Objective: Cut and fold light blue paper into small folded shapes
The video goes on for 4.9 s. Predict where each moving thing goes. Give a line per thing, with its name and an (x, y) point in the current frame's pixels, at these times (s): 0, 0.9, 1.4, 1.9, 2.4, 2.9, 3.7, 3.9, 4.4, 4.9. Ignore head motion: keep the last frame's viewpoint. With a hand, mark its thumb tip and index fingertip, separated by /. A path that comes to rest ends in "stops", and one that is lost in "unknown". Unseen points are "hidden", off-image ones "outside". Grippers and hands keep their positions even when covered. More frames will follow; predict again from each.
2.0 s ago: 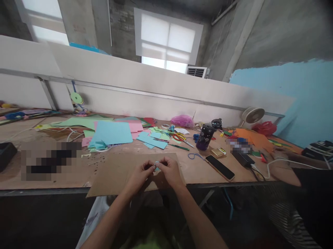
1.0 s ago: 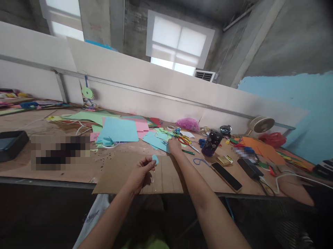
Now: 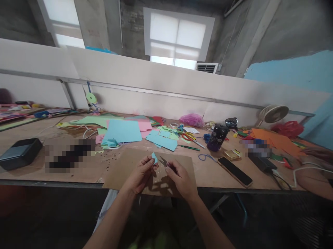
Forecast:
small folded light blue paper: (155, 158) (156, 159) (158, 159) (159, 160) (159, 160) (159, 160) (159, 161) (159, 162) stops
left hand: (156, 160)/(155, 161) (158, 161)/(157, 161) (161, 163)/(159, 162) (162, 163)/(159, 163) (162, 164)/(160, 163) (162, 164)/(160, 163) (163, 165)/(161, 164) (163, 166)/(162, 165) stops

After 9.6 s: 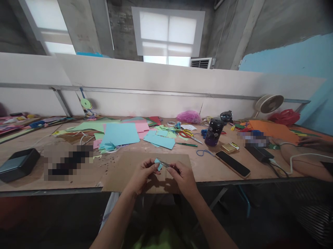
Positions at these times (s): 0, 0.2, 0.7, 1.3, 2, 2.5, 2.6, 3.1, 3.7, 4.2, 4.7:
small folded light blue paper: (158, 164) (158, 164) (158, 164) (160, 166) (160, 166) (160, 165) (160, 164) (160, 163) (158, 167) (159, 165) (136, 147)
pink-handled thread snips: (167, 165) (167, 165) (167, 165) (166, 165) (167, 165) (169, 164) (170, 160) (175, 162) (180, 164) stops
left hand: (160, 164)/(159, 166) (160, 164)/(158, 166) (160, 164)/(159, 166) (161, 165)/(160, 167) (161, 165)/(160, 167) (161, 165)/(160, 168) (160, 164)/(159, 167) (159, 161)/(159, 164) (158, 160)/(157, 167) (159, 158)/(157, 165) (138, 142)/(135, 148)
right hand: (169, 168)/(168, 169) (169, 168)/(168, 169) (169, 168)/(168, 169) (169, 168)/(168, 169) (169, 167)/(167, 169) (171, 165)/(170, 167) (173, 163)/(171, 164) (165, 160)/(165, 166) (162, 166)/(164, 171) (165, 162)/(167, 168) (168, 149)/(165, 149)

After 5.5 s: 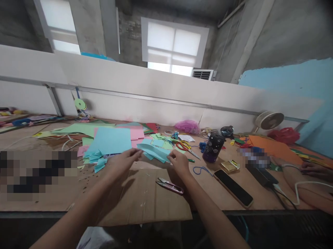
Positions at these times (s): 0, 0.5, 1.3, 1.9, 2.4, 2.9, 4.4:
left hand: (143, 151)/(143, 153) (158, 154)/(156, 154) (163, 155)/(164, 152) (166, 159)/(163, 155) (161, 159)/(158, 154) (160, 159)/(157, 154) (163, 159)/(163, 160)
right hand: (170, 157)/(169, 158) (168, 163)/(162, 162) (170, 156)/(172, 157) stops

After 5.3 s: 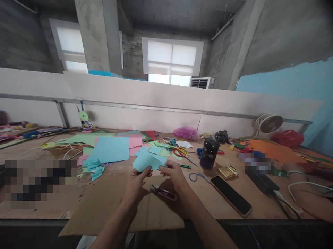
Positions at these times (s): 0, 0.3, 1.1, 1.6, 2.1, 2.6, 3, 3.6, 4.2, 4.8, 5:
light blue paper square: (146, 162) (138, 164) (157, 173) (155, 174) (154, 177) (158, 176) (157, 182) (157, 185) (151, 178) (158, 173) (157, 172)
left hand: (150, 167)/(148, 168) (142, 169)/(140, 170) (151, 177)/(151, 182) (151, 177)/(149, 182) (148, 176)/(147, 182) (149, 178)/(147, 186) (150, 178)/(149, 187) (150, 177)/(149, 189) (144, 173)/(142, 182) (146, 174)/(145, 184) (146, 174)/(144, 183)
right hand: (161, 167)/(164, 170) (167, 161)/(168, 165) (157, 174)/(162, 176) (156, 176)/(160, 176) (154, 180)/(153, 173) (156, 177)/(156, 173) (160, 176)/(159, 175) (159, 177)/(157, 176) (154, 177)/(155, 170) (153, 180)/(156, 171) (152, 182)/(154, 173)

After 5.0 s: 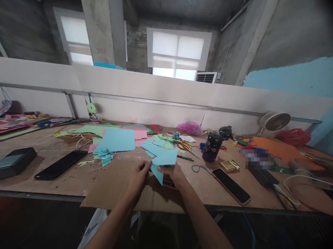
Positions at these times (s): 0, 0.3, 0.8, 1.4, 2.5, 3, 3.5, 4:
left hand: (153, 162)/(150, 170) (155, 163)/(153, 171) (157, 165)/(154, 172) (158, 166)/(155, 174) (153, 164)/(154, 171) (155, 162)/(154, 170) (159, 164)/(155, 173) (160, 163)/(155, 170)
right hand: (158, 169)/(160, 162) (163, 160)/(163, 157) (164, 160)/(164, 158) (166, 158)/(165, 160) (165, 160)/(163, 158) (165, 160)/(163, 158) (165, 159)/(163, 160) (167, 157)/(165, 149)

